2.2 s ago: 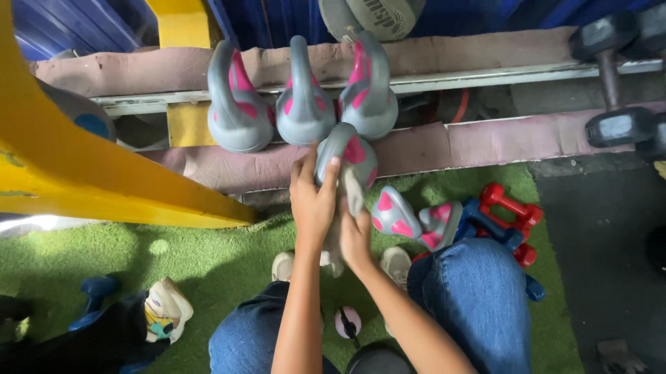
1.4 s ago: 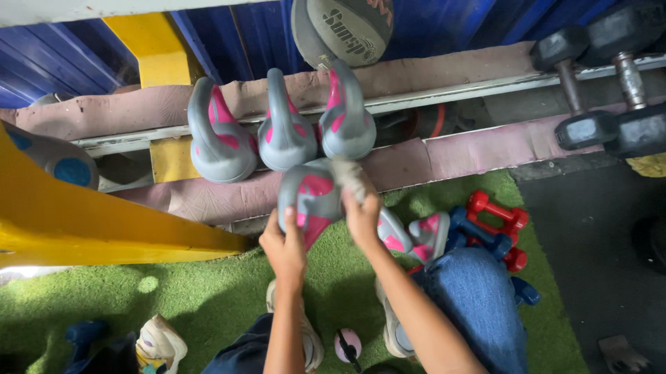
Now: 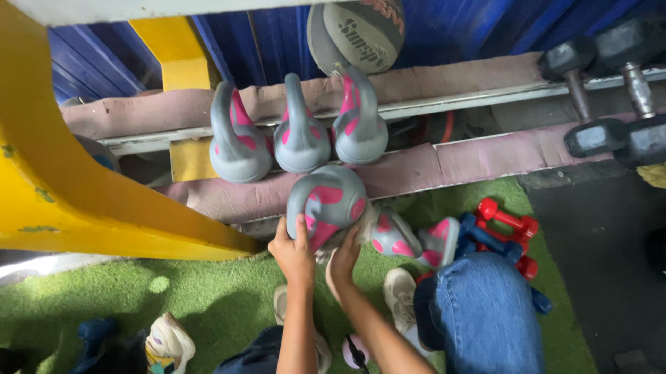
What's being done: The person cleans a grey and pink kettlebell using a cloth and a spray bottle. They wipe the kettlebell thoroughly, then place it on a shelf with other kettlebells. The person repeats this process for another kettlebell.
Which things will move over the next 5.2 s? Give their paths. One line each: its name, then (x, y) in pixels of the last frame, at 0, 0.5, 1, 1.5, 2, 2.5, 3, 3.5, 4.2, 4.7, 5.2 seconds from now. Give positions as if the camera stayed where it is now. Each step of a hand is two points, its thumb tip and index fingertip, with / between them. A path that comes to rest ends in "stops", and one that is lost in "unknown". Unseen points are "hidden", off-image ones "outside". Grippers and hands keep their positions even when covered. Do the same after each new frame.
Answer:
grey and pink kettlebell: (326, 204) (312, 201) (310, 201) (324, 191) (337, 186) (338, 194) (336, 196) (329, 200) (339, 197) (327, 196) (340, 197)
off-white cloth: (359, 226) (346, 176) (329, 161) (332, 225) (335, 220) (343, 262) (368, 221) (345, 216) (361, 192) (329, 188) (350, 191)
left hand: (302, 223)/(300, 236) (294, 218)/(304, 234) (283, 216)/(295, 228) (297, 203)/(301, 212) (331, 198)/(338, 204) (344, 201)/(352, 200) (302, 208)/(267, 217) (338, 218)/(307, 199) (318, 186)/(316, 202) (301, 184)/(309, 201) (307, 181)/(312, 200)
right hand: (356, 228)/(353, 224) (337, 178)/(343, 168) (333, 180)/(328, 163) (347, 254)/(335, 237) (363, 222)/(370, 207) (354, 240)/(356, 218) (366, 230)/(371, 199) (364, 225)/(366, 189) (360, 218)/(364, 182) (333, 201)/(346, 182) (380, 195)/(389, 182)

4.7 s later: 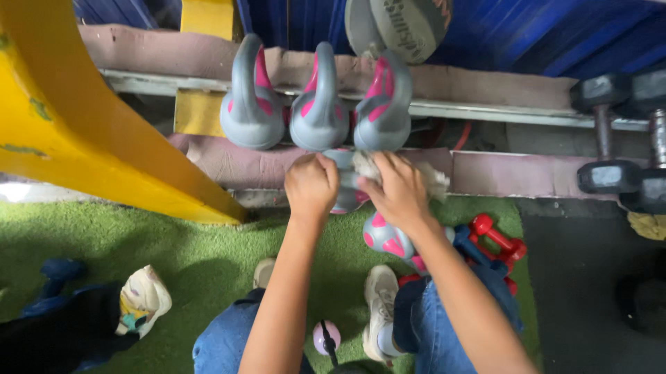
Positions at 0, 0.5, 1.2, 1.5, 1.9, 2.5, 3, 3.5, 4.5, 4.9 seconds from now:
grey and pink kettlebell: (344, 180) (358, 183) (326, 182) (330, 174) (333, 172) (314, 183) (315, 181) (313, 183) (310, 183) (307, 185)
off-white cloth: (395, 171) (403, 173) (349, 138) (363, 204) (340, 216) (348, 270) (331, 272) stops
pink spray bottle with black nozzle: (327, 338) (327, 338) (327, 338) (327, 338) (327, 338) (327, 338) (323, 340) (321, 309) (321, 300) (328, 341)
left hand: (321, 161)/(324, 181) (327, 159)/(327, 181) (320, 186)/(299, 178) (331, 192)/(309, 183) (330, 190)/(307, 183) (296, 190)/(279, 204) (296, 188)/(281, 204) stops
right hand: (354, 186)/(370, 168) (400, 190)/(410, 178) (335, 142)/(354, 126) (389, 235)/(398, 204) (337, 232)/(331, 223) (354, 275)/(361, 255) (315, 370)/(313, 323) (335, 297)/(317, 278) (304, 314)/(313, 285) (324, 369)/(321, 330)

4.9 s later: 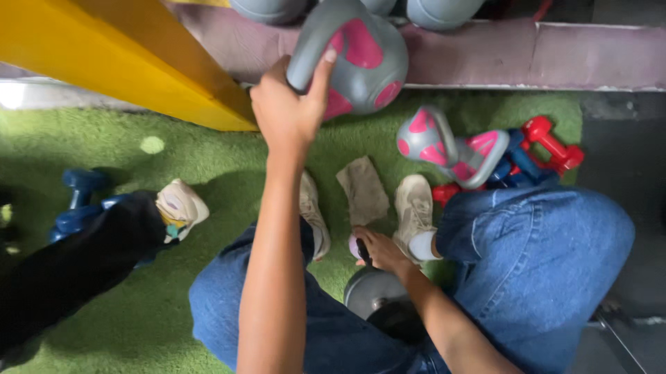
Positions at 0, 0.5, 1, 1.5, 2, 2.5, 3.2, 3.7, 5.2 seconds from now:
grey and pink kettlebell: (349, 60) (357, 72) (358, 87) (373, 87) (386, 44) (370, 49) (368, 50) (357, 40) (370, 42)
off-white cloth: (362, 189) (362, 189) (362, 189) (381, 176) outside (450, 76) (438, 52) (419, 26) outside
left hand: (332, 59)/(313, 86) (334, 62)/(314, 89) (335, 63)/(315, 87) (353, 62)/(335, 83) (363, 44)/(338, 92) (353, 61)/(327, 95) (372, 64)/(335, 91) (360, 64)/(326, 84) (367, 37)/(339, 74)
right hand: (355, 272)/(352, 237) (384, 216)/(388, 197) (364, 199)/(387, 187) (368, 200)/(367, 177) (476, 150)/(542, 116) (353, 136)/(355, 114) (400, 104)/(424, 71) (370, 106)/(380, 78) (358, 106)/(426, 50)

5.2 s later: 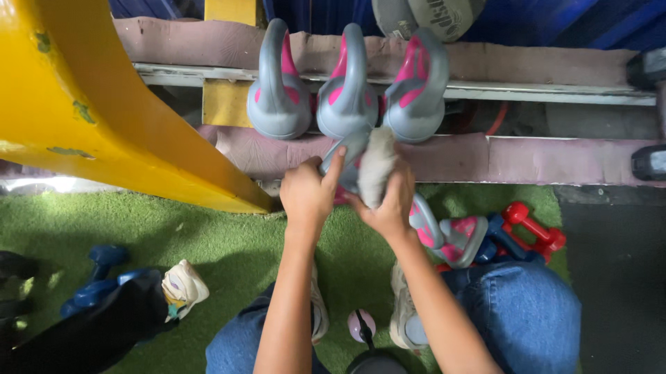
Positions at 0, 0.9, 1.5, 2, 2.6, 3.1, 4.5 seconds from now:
grey and pink kettlebell: (351, 159) (352, 166) (343, 178) (360, 154) (370, 153) (371, 161) (335, 174)
off-white cloth: (377, 164) (384, 144) (339, 154) (368, 188) (376, 182) (335, 246) (372, 196)
left hand: (347, 158)/(330, 178) (338, 154)/(323, 176) (317, 179)/(317, 188) (365, 164)/(332, 178) (375, 159)/(352, 153) (378, 159)/(356, 143) (293, 159)/(309, 182)
right hand: (343, 202)/(391, 165) (383, 151)/(391, 147) (322, 181)/(328, 156) (356, 218)/(353, 200) (352, 228)/(351, 194) (334, 204)/(327, 191) (358, 217)/(372, 201)

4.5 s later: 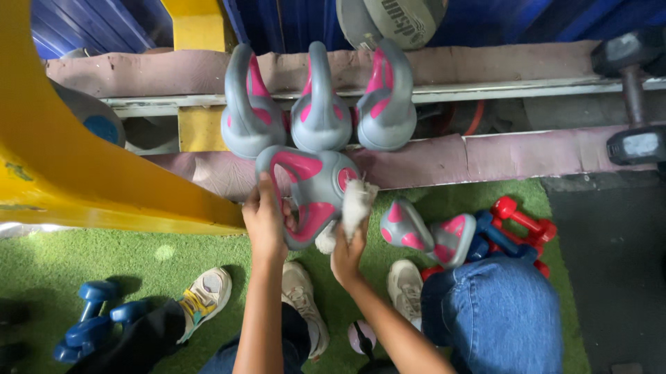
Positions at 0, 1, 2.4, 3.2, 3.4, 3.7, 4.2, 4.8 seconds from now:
grey and pink kettlebell: (309, 192) (303, 188) (337, 177) (339, 192) (330, 207) (344, 201) (337, 201) (326, 208)
off-white cloth: (354, 208) (346, 173) (376, 162) (368, 165) (349, 191) (381, 186) (356, 169) (339, 196)
left hand: (266, 181)/(284, 202) (280, 170)/(291, 193) (354, 201)/(338, 188) (330, 228)/(314, 222) (322, 232)/(308, 221) (332, 243)/(312, 229) (326, 232)/(306, 223) (322, 230)/(304, 221)
right hand: (342, 230)/(354, 213) (359, 171)/(379, 163) (378, 178)/(382, 165) (359, 160)/(367, 155) (348, 196)/(350, 178) (382, 193)/(387, 182) (355, 176)/(357, 162) (346, 204)/(344, 185)

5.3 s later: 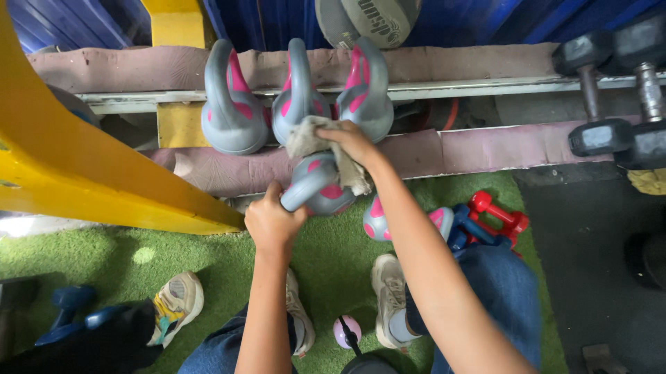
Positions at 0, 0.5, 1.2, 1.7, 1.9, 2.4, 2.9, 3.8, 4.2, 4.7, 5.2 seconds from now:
grey and pink kettlebell: (318, 185) (317, 178) (325, 162) (337, 171) (334, 172) (318, 180) (317, 180) (318, 178) (309, 186) (318, 176) (309, 183)
off-white cloth: (325, 145) (332, 222) (332, 174) (336, 226) (353, 220) (358, 165) (368, 188) (365, 195) (339, 186) (340, 156) (314, 164)
left hand: (295, 207)/(282, 204) (289, 198)/(277, 193) (325, 184)/(310, 172) (340, 167)/(335, 174) (320, 174)/(343, 180) (275, 179)/(217, 178) (292, 172)/(297, 174) (278, 185)/(273, 176) (263, 166)/(295, 175) (264, 172)/(291, 177) (285, 179)/(288, 185)
right hand: (312, 140)/(317, 136) (351, 220)/(349, 223) (326, 208)/(338, 176) (320, 259)/(318, 245) (335, 252)/(358, 228) (377, 180)/(374, 174) (290, 170)/(308, 166) (282, 181)/(303, 166) (339, 198)/(345, 184) (346, 149)/(351, 164) (316, 183)/(313, 161)

